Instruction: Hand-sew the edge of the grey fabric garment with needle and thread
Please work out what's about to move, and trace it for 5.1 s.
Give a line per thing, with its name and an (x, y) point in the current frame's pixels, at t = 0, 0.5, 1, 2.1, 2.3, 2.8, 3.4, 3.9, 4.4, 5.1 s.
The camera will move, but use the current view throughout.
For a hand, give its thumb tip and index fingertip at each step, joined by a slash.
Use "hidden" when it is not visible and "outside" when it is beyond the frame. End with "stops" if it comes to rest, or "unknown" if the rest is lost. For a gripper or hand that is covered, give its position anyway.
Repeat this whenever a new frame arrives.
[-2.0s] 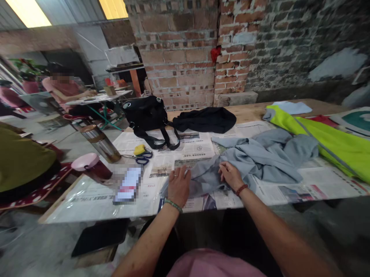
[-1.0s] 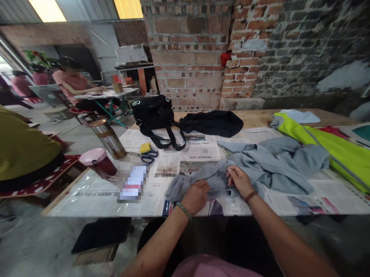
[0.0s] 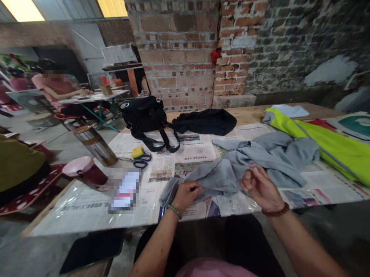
sewing needle with thread: (250, 168) (226, 186) (205, 201) (202, 191) (215, 189) (202, 186) (204, 177) (205, 156) (214, 130) (215, 172)
right hand: (253, 169)/(250, 167) (260, 273)/outside (204, 199)/(205, 205) (205, 195)/(201, 193) (217, 189)/(212, 189) (204, 188)/(201, 189) (205, 174)/(205, 177) (206, 157)/(206, 154) (216, 130)/(216, 130) (216, 173)/(215, 174)

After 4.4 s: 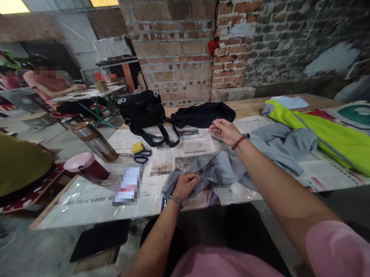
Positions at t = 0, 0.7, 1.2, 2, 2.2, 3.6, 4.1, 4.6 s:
sewing needle with thread: (212, 123) (214, 164) (223, 163) hidden hidden (205, 184) (200, 184) (197, 185)
left hand: (200, 178)/(202, 181) (201, 180)/(203, 184) (197, 188)/(199, 190) (202, 196)/(203, 197) (202, 196)/(203, 197) (199, 184)/(200, 191) stops
right hand: (214, 123)/(214, 123) (215, 165)/(214, 167) (224, 164)/(222, 165) (214, 187)/(205, 187) (214, 186)/(206, 188) (210, 189)/(205, 185) (203, 187)/(201, 187) (200, 186)/(198, 187)

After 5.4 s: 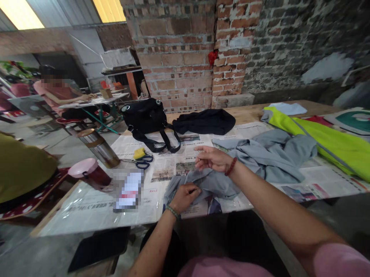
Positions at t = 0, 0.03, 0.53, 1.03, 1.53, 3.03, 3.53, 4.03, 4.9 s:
sewing needle with thread: (195, 149) (195, 148) (198, 125) (208, 151) (199, 195) (212, 173) (201, 182) (205, 164) (211, 133)
left hand: (201, 190)/(201, 196) (201, 190)/(201, 196) (199, 189)/(200, 194) (195, 188)/(198, 188) (195, 188)/(197, 188) (196, 190)/(201, 190) (197, 189)/(199, 183) (198, 190)/(200, 191) (197, 190)/(200, 191)
right hand: (197, 156)/(196, 151) (197, 154)/(196, 149) (199, 127)/(200, 126) (210, 152)/(208, 152) (199, 198)/(198, 203) (215, 177)/(211, 177) (201, 183)/(202, 185) (205, 164)/(207, 166) (211, 135)/(212, 135)

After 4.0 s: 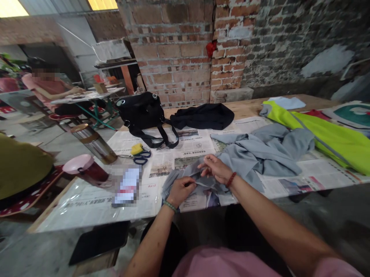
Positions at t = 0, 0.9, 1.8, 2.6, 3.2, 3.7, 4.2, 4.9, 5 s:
sewing needle with thread: (203, 159) (209, 127) (220, 160) (225, 155) (237, 149) hidden hidden (205, 179) (207, 185)
left hand: (196, 184)/(198, 186) (195, 185)/(197, 185) (181, 187)/(189, 187) (200, 209)/(203, 208) (201, 209)/(204, 209) (201, 208)/(206, 207) (202, 207)/(206, 206) (201, 193)/(202, 195) (200, 191)/(201, 195)
right hand: (203, 159)/(205, 161) (209, 130)/(209, 129) (220, 161)/(219, 161) (226, 155)/(225, 155) (237, 149)/(237, 149) (214, 196)/(207, 198) (213, 196)/(204, 199) (213, 185)/(204, 180) (213, 190)/(206, 186)

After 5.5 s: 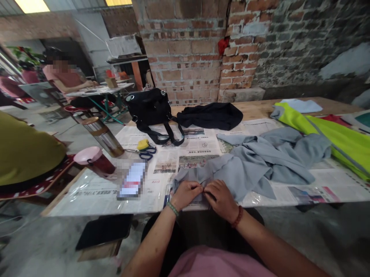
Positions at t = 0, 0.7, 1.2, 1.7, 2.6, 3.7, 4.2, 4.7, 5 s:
sewing needle with thread: (203, 190) (203, 186) (211, 155) (215, 135) (226, 164) (209, 216) (204, 203) (203, 204) (202, 201)
left hand: (203, 188)/(204, 194) (202, 189)/(204, 193) (203, 189)/(204, 193) (203, 189)/(204, 193) (183, 194)/(197, 188) (194, 189)/(197, 190) (196, 191)/(199, 191) (195, 191)/(198, 191) (198, 197)/(200, 192)
right hand: (205, 193)/(204, 194) (210, 194)/(205, 193) (210, 155)/(212, 156) (216, 136)/(216, 137) (226, 164)/(226, 165) (211, 217)/(211, 220) (204, 202)/(205, 206) (204, 204)/(204, 208) (202, 201)/(203, 205)

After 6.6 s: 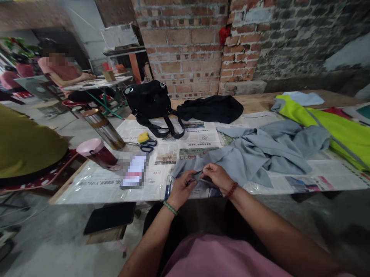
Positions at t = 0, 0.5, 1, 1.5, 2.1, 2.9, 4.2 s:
sewing needle with thread: (202, 172) (206, 153) (209, 128) (212, 128) (199, 173) (196, 175) (196, 179)
right hand: (202, 170)/(203, 173) (206, 152)/(207, 153) (209, 129)/(210, 129) (212, 129)/(211, 128) (204, 173)/(199, 176) (198, 177)/(190, 174) (200, 183)/(196, 183)

